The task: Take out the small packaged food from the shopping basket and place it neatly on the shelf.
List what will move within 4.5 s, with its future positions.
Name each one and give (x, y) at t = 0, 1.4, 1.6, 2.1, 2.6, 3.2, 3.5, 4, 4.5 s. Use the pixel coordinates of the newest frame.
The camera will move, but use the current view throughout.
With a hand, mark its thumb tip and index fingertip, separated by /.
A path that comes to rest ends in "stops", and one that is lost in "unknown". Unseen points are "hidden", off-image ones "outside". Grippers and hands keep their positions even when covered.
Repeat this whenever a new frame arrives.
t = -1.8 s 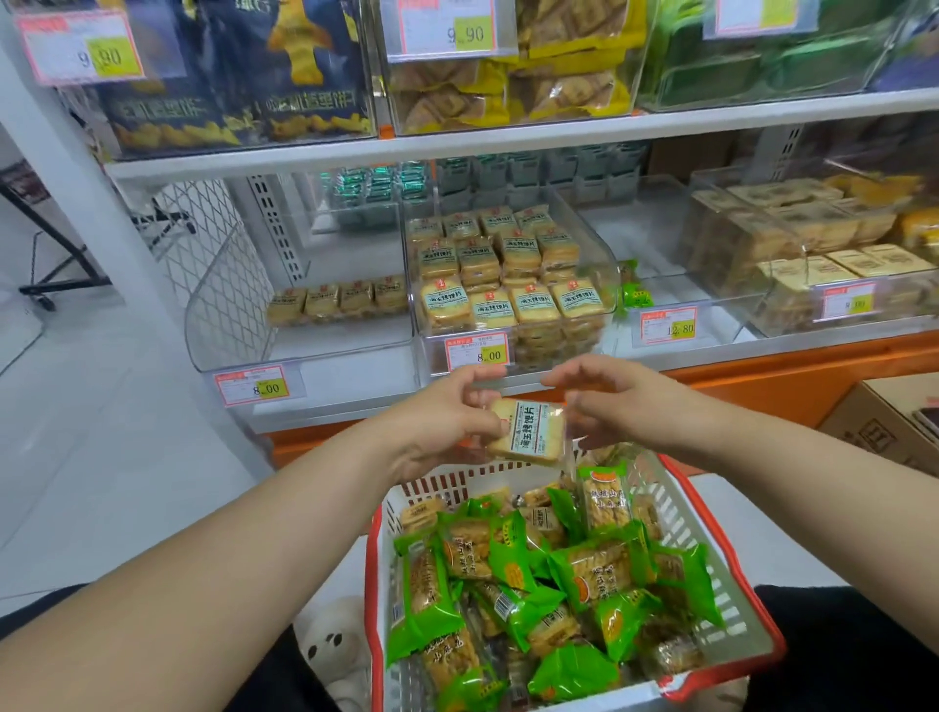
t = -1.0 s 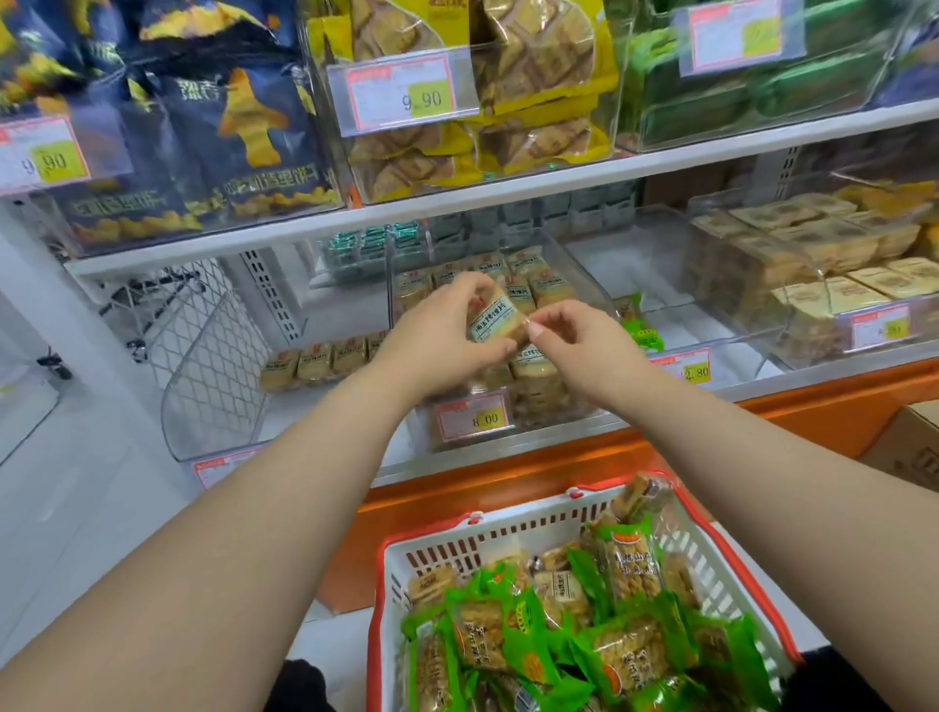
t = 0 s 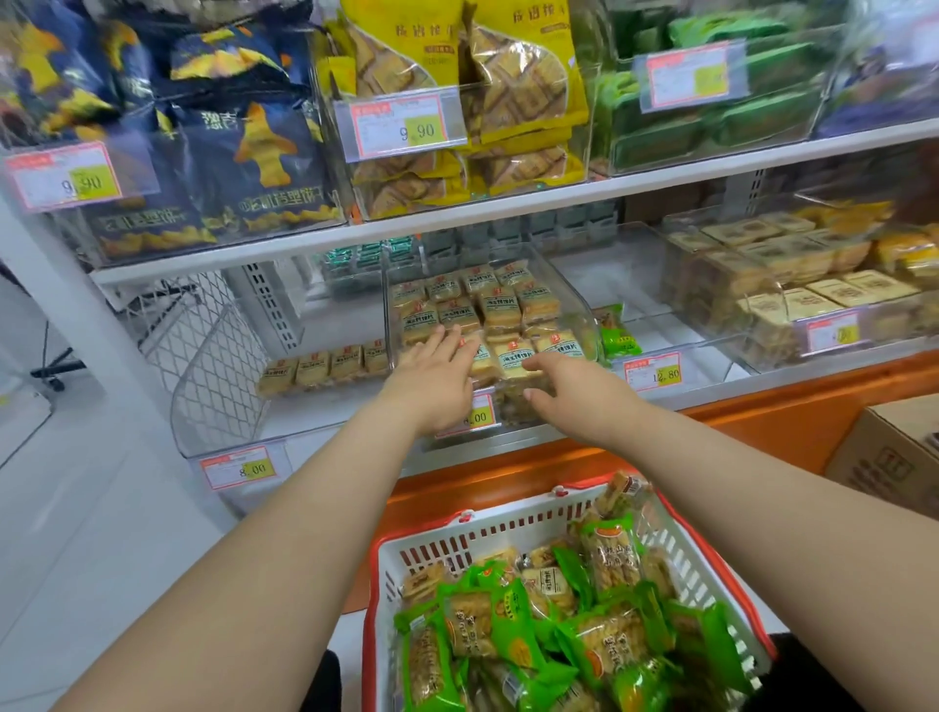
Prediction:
toast snack pack with pale blue label: (616, 495) (612, 499) (614, 509) (544, 550) (529, 490) (530, 327) (538, 321) (522, 350) (528, 343)
left hand: (469, 372)/(479, 325) (506, 608)/(497, 569) (517, 588)/(514, 554) (499, 539)/(501, 530) (528, 520)/(508, 466) (532, 366)/(533, 289) (539, 347)/(542, 297) (520, 367)/(526, 326) (522, 355)/(529, 321)
right hand: (526, 385)/(521, 352) (616, 501)/(631, 461) (618, 512)/(627, 488) (560, 546)/(559, 503) (528, 494)/(540, 491) (566, 314)/(555, 313) (591, 315)/(581, 302) (550, 364)/(537, 346) (550, 384)/(545, 334)

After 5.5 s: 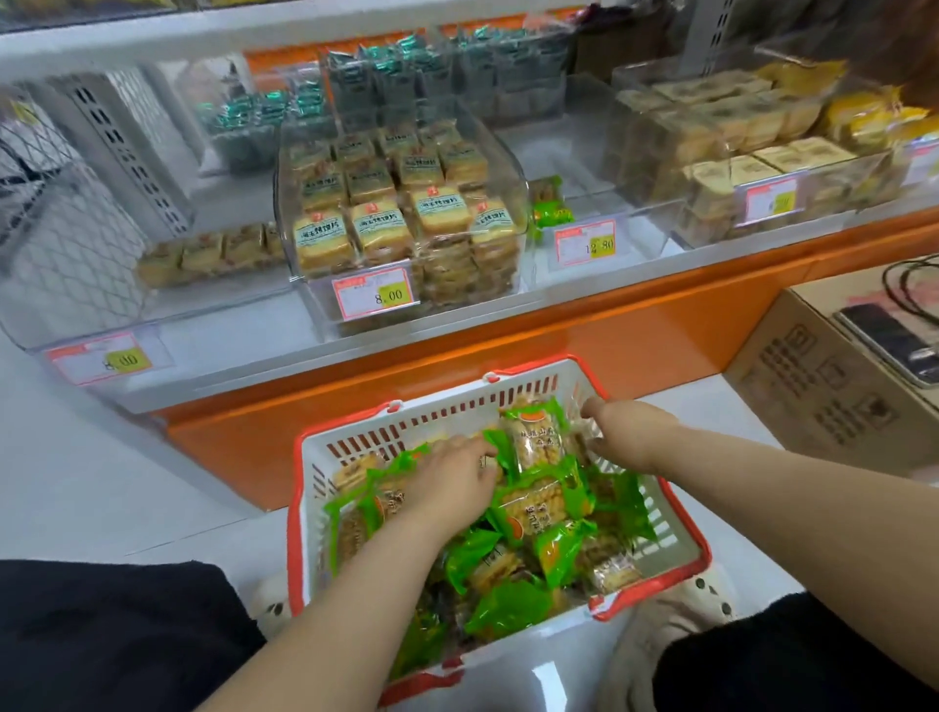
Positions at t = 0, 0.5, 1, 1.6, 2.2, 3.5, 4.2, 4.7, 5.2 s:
toast snack pack with pale blue label: (590, 432) (570, 418) (535, 391) (500, 236) (493, 190) (492, 200) stops
toast snack pack with pale blue label: hidden hidden hidden hidden hidden (613, 496) (558, 521) (475, 455) (396, 257)
left hand: (495, 460)/(498, 441) (500, 454)/(493, 413) (513, 396)/(515, 372) (545, 276)/(500, 184) (509, 198)/(500, 160) (560, 504)/(564, 483) (509, 498)/(532, 496) (484, 478)/(465, 450) (342, 240)/(345, 258)
right hand: (593, 435)/(589, 409) (558, 442)/(568, 421) (549, 395)/(540, 361) (515, 241)/(531, 246) (534, 180)/(535, 179) (613, 516)/(617, 512) (564, 456)/(575, 487) (477, 503)/(487, 407) (377, 309)/(396, 205)

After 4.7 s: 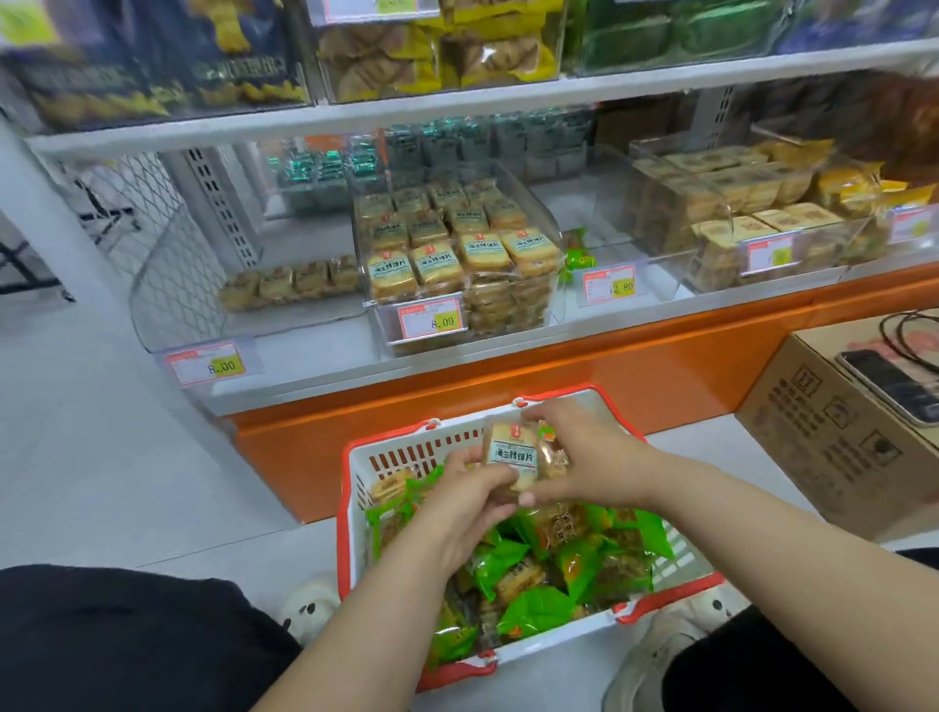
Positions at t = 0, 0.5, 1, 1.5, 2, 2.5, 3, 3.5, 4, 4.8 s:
toast snack pack with pale blue label: (512, 457) (457, 286) (383, 199) (371, 186) stops
toast snack pack with cream label: hidden hidden hidden hidden hidden hidden hidden hidden (533, 539) (375, 426)
left hand: (521, 475)/(503, 453) (420, 271)/(418, 285) (372, 257)/(354, 237) (379, 268)/(355, 231) (382, 292)/(362, 251) (457, 486)/(446, 447) (476, 529)/(461, 462) (478, 546)/(461, 468) (464, 500)/(454, 471) (359, 441)/(364, 359)
right hand: (516, 494)/(523, 416) (442, 326)/(460, 246) (381, 221)/(386, 181) (365, 201)/(385, 172) (391, 232)/(398, 209) (521, 445)/(521, 438) (538, 570)/(532, 570) (553, 548)/(549, 543) (545, 495)/(547, 506) (390, 420)/(394, 416)

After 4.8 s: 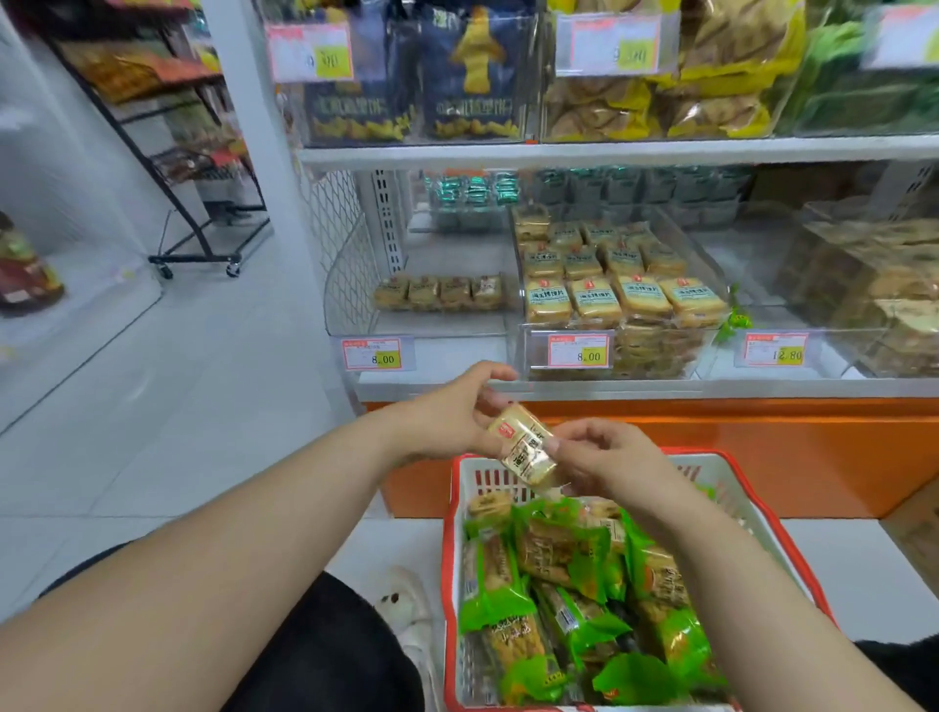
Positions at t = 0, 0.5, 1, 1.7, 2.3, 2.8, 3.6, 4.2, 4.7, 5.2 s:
toast snack pack with cream label: (524, 445) (431, 295) (487, 323) (485, 315) stops
toast snack pack with cream label: hidden hidden hidden (607, 508) (607, 508) (607, 508) (619, 464) (490, 384) (442, 280) (446, 317)
left hand: (511, 457)/(521, 379) (440, 318)/(435, 260) (481, 338)/(483, 304) (487, 286)/(489, 282) (555, 526)/(552, 496) (560, 535)/(565, 512) (579, 479)/(566, 464) (490, 388)/(468, 350) (436, 259)/(416, 249) (435, 303)/(427, 314)
right hand: (542, 443)/(542, 439) (461, 307)/(471, 301) (543, 348)/(528, 347) (612, 418)/(602, 410) (553, 534)/(571, 555) (610, 532)/(618, 496) (605, 491)/(629, 465) (488, 416)/(509, 385) (493, 396)/(490, 350) (502, 396)/(496, 359)

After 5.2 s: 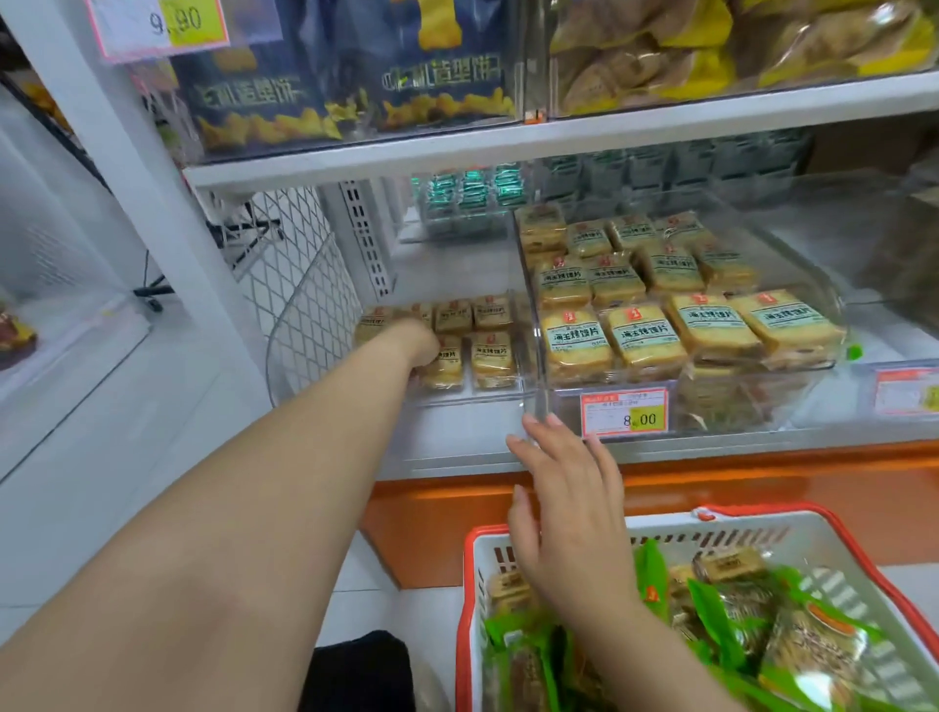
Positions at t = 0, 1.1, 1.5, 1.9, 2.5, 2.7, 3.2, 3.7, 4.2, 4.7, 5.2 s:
toast snack pack with cream label: hidden hidden hidden hidden (526, 613) (528, 581) (507, 557) (426, 532) (384, 341) (401, 365) (405, 365)
left hand: (426, 345)/(419, 357) (496, 570)/(501, 537) (492, 658)/(490, 618) (485, 654)/(491, 620) (488, 647)/(484, 612) (481, 645)/(486, 616) (517, 528)/(546, 529) (410, 540)/(445, 497) (320, 411)/(332, 387) (331, 430)/(337, 393) (336, 433)/(334, 395)
right hand: (523, 490)/(511, 438) (592, 597)/(586, 573) (533, 655)/(553, 604) (503, 614)/(520, 622) (533, 615)/(548, 602) (542, 559)/(554, 569) (508, 645)/(505, 561) (418, 612)/(430, 492) (373, 371)/(391, 312) (401, 379)/(402, 346) (414, 388)/(421, 352)

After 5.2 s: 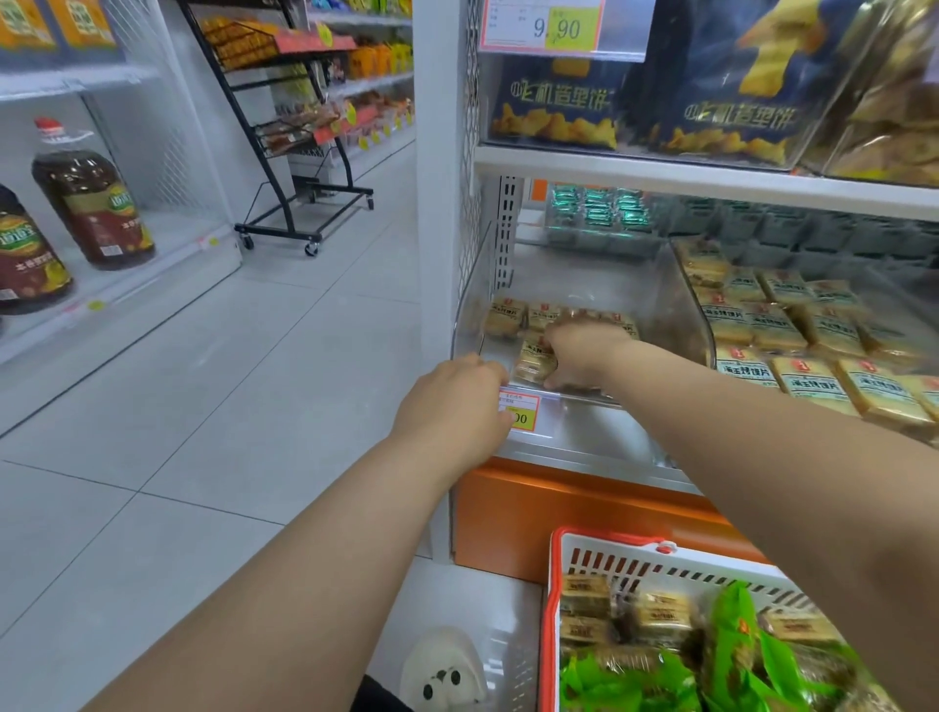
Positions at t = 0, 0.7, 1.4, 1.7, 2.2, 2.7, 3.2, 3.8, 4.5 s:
toast snack pack with cream label: (660, 615) (660, 615) (644, 595) (659, 601) (718, 607) (653, 495) (545, 409) (498, 342) (496, 353)
left hand: (506, 403)/(502, 369) (585, 574)/(580, 538) (582, 601)/(581, 579) (602, 543)/(636, 584) (659, 590)/(673, 551) (642, 457)/(626, 421) (533, 378)/(516, 353) (486, 381)/(480, 310) (502, 400)/(501, 362)
right hand: (544, 380)/(553, 349) (655, 538)/(655, 539) (645, 600)/(639, 570) (689, 622)/(663, 564) (682, 684)/(701, 538) (597, 531)/(669, 475) (548, 458)/(554, 397) (496, 367)/(497, 318) (512, 330)/(512, 297)

